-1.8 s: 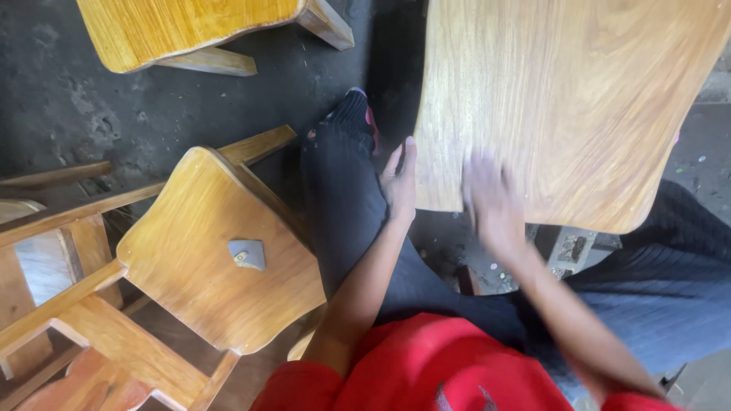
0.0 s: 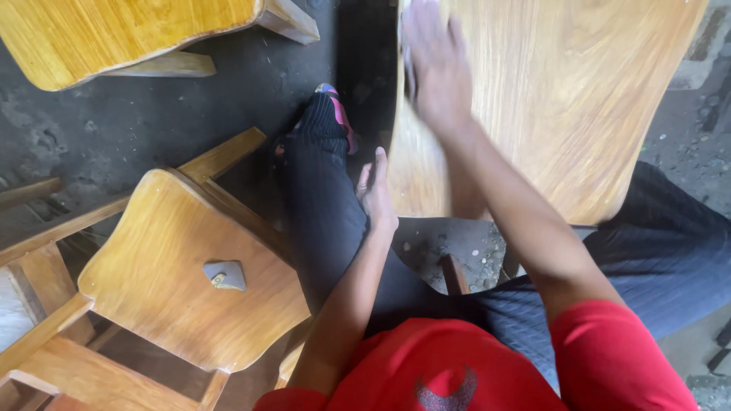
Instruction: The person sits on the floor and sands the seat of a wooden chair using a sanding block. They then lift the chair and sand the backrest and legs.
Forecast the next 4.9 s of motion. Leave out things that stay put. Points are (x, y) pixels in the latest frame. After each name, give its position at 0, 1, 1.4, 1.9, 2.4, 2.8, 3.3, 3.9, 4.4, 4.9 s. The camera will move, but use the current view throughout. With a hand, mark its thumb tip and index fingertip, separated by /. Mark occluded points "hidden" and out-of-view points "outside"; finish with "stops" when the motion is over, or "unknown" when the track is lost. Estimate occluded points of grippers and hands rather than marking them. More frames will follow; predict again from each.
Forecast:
folded piece of white sandpaper: (418, 14) (401, 50) (395, 62) (395, 100) (412, 125) (399, 53) (400, 4) outside outside outside
left hand: (380, 153)/(378, 165) (364, 170)/(370, 156) (355, 169)/(361, 154) (331, 166)/(336, 150) (348, 162)/(355, 146) (359, 163)/(370, 146) (357, 161)/(374, 145) (390, 152)/(388, 140) stops

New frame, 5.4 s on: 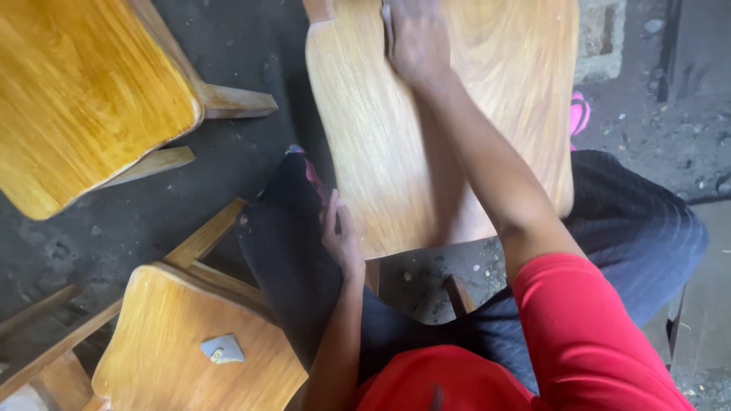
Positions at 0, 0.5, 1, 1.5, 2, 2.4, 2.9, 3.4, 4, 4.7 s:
folded piece of white sandpaper: (391, 14) (456, 7) outside outside outside (568, 5) (578, 23) (572, 91) (555, 82) (357, 75)
left hand: (341, 206)/(336, 194) (341, 207)/(336, 196) (341, 207)/(334, 196) (340, 208)/(333, 197) (340, 207)/(334, 196) (339, 208)/(333, 197) (339, 207)/(333, 196) (337, 204)/(329, 193) (338, 204)/(329, 194) (308, 217)/(332, 200)

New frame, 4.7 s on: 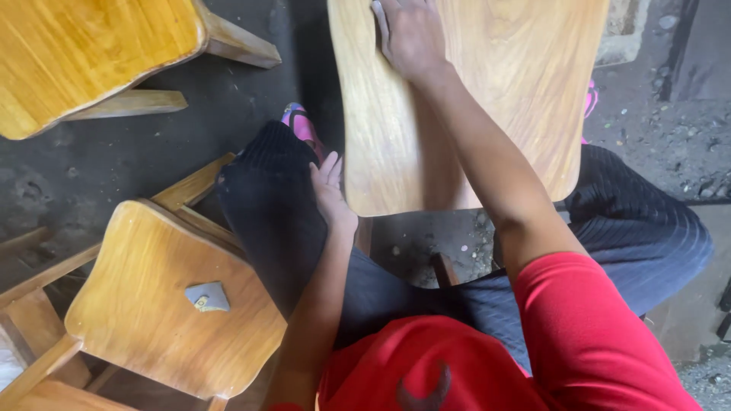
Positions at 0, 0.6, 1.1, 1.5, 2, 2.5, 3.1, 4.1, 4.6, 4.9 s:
folded piece of white sandpaper: (382, 11) (351, 12) (398, 194) (384, 187) (383, 193) hidden hidden (337, 8) (336, 69) (329, 9)
left hand: (311, 167)/(336, 154) (313, 164)/(335, 153) (326, 178)/(319, 162) (393, 187)/(386, 182) (381, 201)/(391, 189) unknown
right hand: (377, 17)/(380, 14) (347, 22)/(346, 10) (419, 202)/(404, 193) (414, 183)/(396, 167) (516, 112)/(514, 95) (500, 114)/(503, 95) stops

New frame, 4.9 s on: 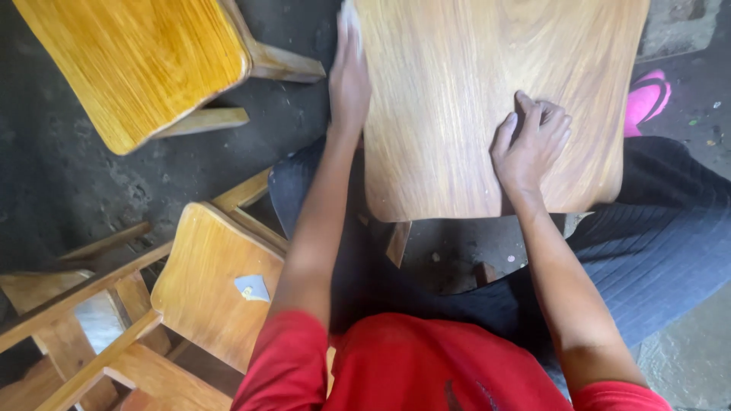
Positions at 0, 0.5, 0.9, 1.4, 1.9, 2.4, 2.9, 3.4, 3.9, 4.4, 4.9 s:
folded piece of white sandpaper: (351, 21) (360, 5) outside (354, 5) (352, 9) outside outside outside outside outside (611, 57)
left hand: (364, 55)/(357, 18) (363, 18)/outside (358, 15)/outside outside/(349, 3) (353, 12)/outside (398, 7)/outside unknown
right hand: (516, 110)/(523, 90) (517, 108)/(522, 88) (518, 107)/(524, 87) (520, 104)/(526, 85) (519, 106)/(527, 86) (520, 106)/(527, 87) (521, 107)/(529, 87) (590, 110)/(578, 100) (646, 63)/(637, 55) (705, 41)/(688, 34) (713, 46)/(694, 39)

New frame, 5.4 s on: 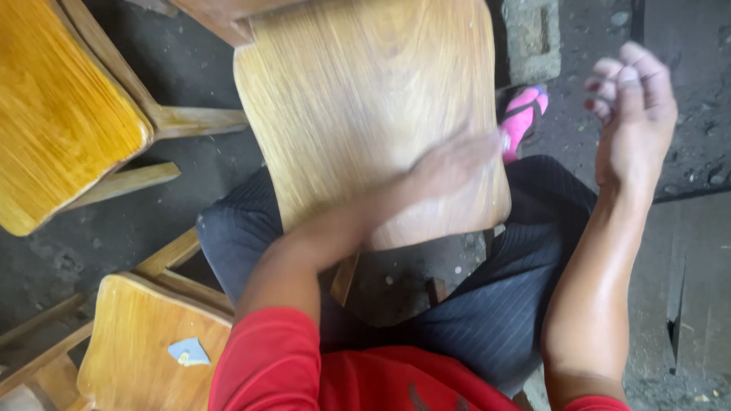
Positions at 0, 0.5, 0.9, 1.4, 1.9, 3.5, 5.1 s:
folded piece of white sandpaper: (498, 142) (465, 216) (335, 39) (321, 99) (312, 205) (251, 68) (292, 248)
left hand: (482, 154)/(506, 133) (448, 230)/(472, 213) (352, 73)/(341, 43) (333, 130)/(324, 102) (324, 227)/(316, 199) (256, 71)/(241, 44) (308, 266)/(290, 246)
right hand: (628, 69)/(628, 47) (607, 104)/(640, 37) (613, 57)/(601, 58) (591, 63)/(581, 57) (573, 64)/(571, 70) (575, 81)/(566, 65) unknown

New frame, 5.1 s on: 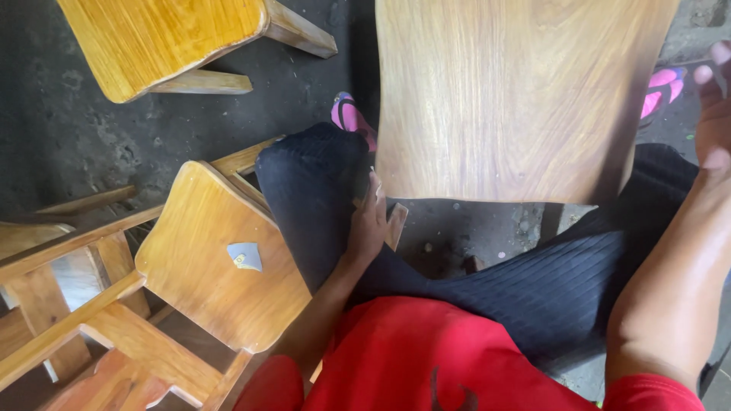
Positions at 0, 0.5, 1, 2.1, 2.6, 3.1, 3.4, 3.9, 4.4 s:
folded piece of white sandpaper: (373, 178) outside (373, 182) (394, 202) (361, 182) (370, 176) (375, 187) (377, 189) (417, 181)
left hand: (385, 200)/(373, 175) outside (373, 184)/(394, 193) (413, 202)/(393, 191) (383, 185)/(359, 182) (373, 180)/(384, 183) (380, 191)/(383, 186) (397, 194)/(375, 185) (408, 202)/(413, 178)

